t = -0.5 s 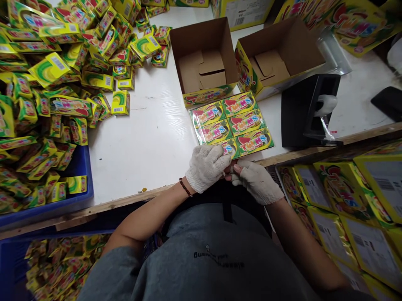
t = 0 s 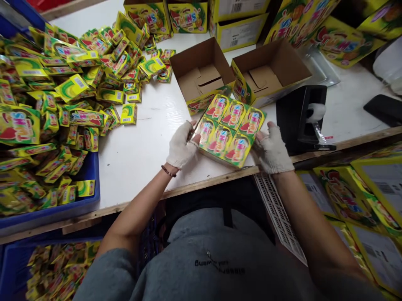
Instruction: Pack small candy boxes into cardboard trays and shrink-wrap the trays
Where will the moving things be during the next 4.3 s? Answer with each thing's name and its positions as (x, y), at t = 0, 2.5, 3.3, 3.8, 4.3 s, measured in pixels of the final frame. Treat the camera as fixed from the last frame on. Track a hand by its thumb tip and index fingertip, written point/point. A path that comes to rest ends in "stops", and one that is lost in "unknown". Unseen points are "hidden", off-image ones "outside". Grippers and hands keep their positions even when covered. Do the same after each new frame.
left hand: (200, 136)/(198, 121) (212, 164)/(219, 164) (229, 160)/(228, 158) (206, 140)/(203, 139) unknown
right hand: (255, 132)/(256, 115) (250, 167)/(246, 173) (230, 170)/(232, 173) (216, 165)/(217, 138) (209, 166)/(209, 141)

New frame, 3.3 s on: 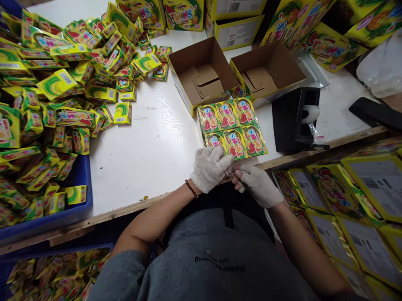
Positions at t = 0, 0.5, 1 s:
left hand: (229, 161)/(228, 158) (206, 141)/(203, 140) unknown
right hand: (231, 171)/(232, 174) (216, 166)/(216, 139) (209, 167)/(209, 142)

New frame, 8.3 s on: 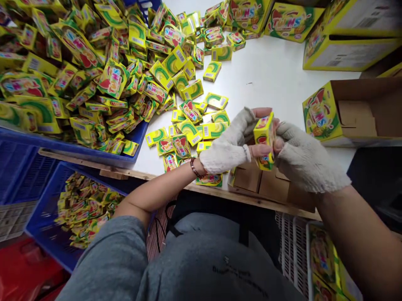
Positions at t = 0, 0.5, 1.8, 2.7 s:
small yellow candy box: (264, 140) (241, 183) stops
small yellow candy box: hidden (213, 164) (215, 137) (243, 153)
left hand: (266, 147)/(266, 112) (203, 173)/(208, 158) (210, 144)/(210, 140) (265, 218)/(246, 192)

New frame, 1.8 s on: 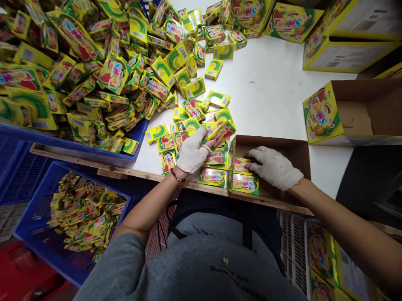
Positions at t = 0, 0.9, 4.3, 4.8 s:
small yellow candy box: (219, 135) (245, 151) hidden hidden
small yellow candy box: hidden hidden (276, 144) (278, 152)
left hand: (214, 141)/(214, 138) (268, 215)/(249, 190) (256, 160)/(248, 170) (285, 201)/(271, 185)
right hand: (248, 162)/(244, 160) (250, 151)/(244, 150) (270, 149)/(264, 146) (284, 153)/(276, 150)

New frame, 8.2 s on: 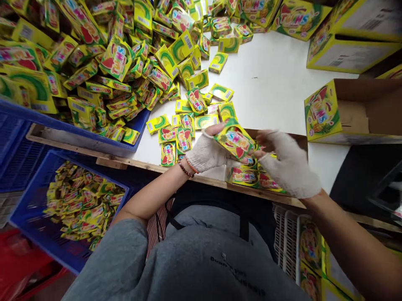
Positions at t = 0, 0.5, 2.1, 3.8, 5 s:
small yellow candy box: (235, 140) (259, 138) (247, 152) hidden hidden
small yellow candy box: (216, 137) (216, 137) (216, 137) (218, 141) (273, 162)
left hand: (232, 123)/(253, 138) (258, 153)/(252, 148) (255, 192)/(252, 185) (211, 147)/(210, 141) (179, 140)/(178, 123)

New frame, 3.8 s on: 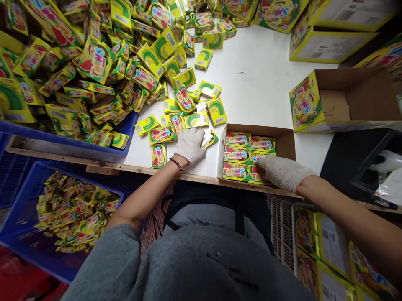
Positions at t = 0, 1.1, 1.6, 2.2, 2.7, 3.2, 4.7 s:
small yellow candy box: (209, 139) (263, 155) (265, 156) (265, 156) hidden hidden hidden
small yellow candy box: (161, 135) (157, 130) (235, 130) (271, 128) (274, 137) (275, 139) hidden
small yellow candy box: (159, 156) (159, 156) (159, 156) (159, 156) (159, 156) (159, 156) (213, 155)
left hand: (202, 145)/(201, 139) (169, 140)/(167, 123) (225, 141)/(224, 117) (252, 135)/(266, 120) (257, 148)/(263, 145) (273, 155)/(284, 142) (189, 157)/(174, 140)
right hand: (261, 172)/(260, 174) (269, 151)/(264, 152) (265, 152)/(267, 153) (289, 127)/(278, 118) (280, 131)/(273, 135) (301, 119)/(294, 116) (219, 150)/(209, 143)

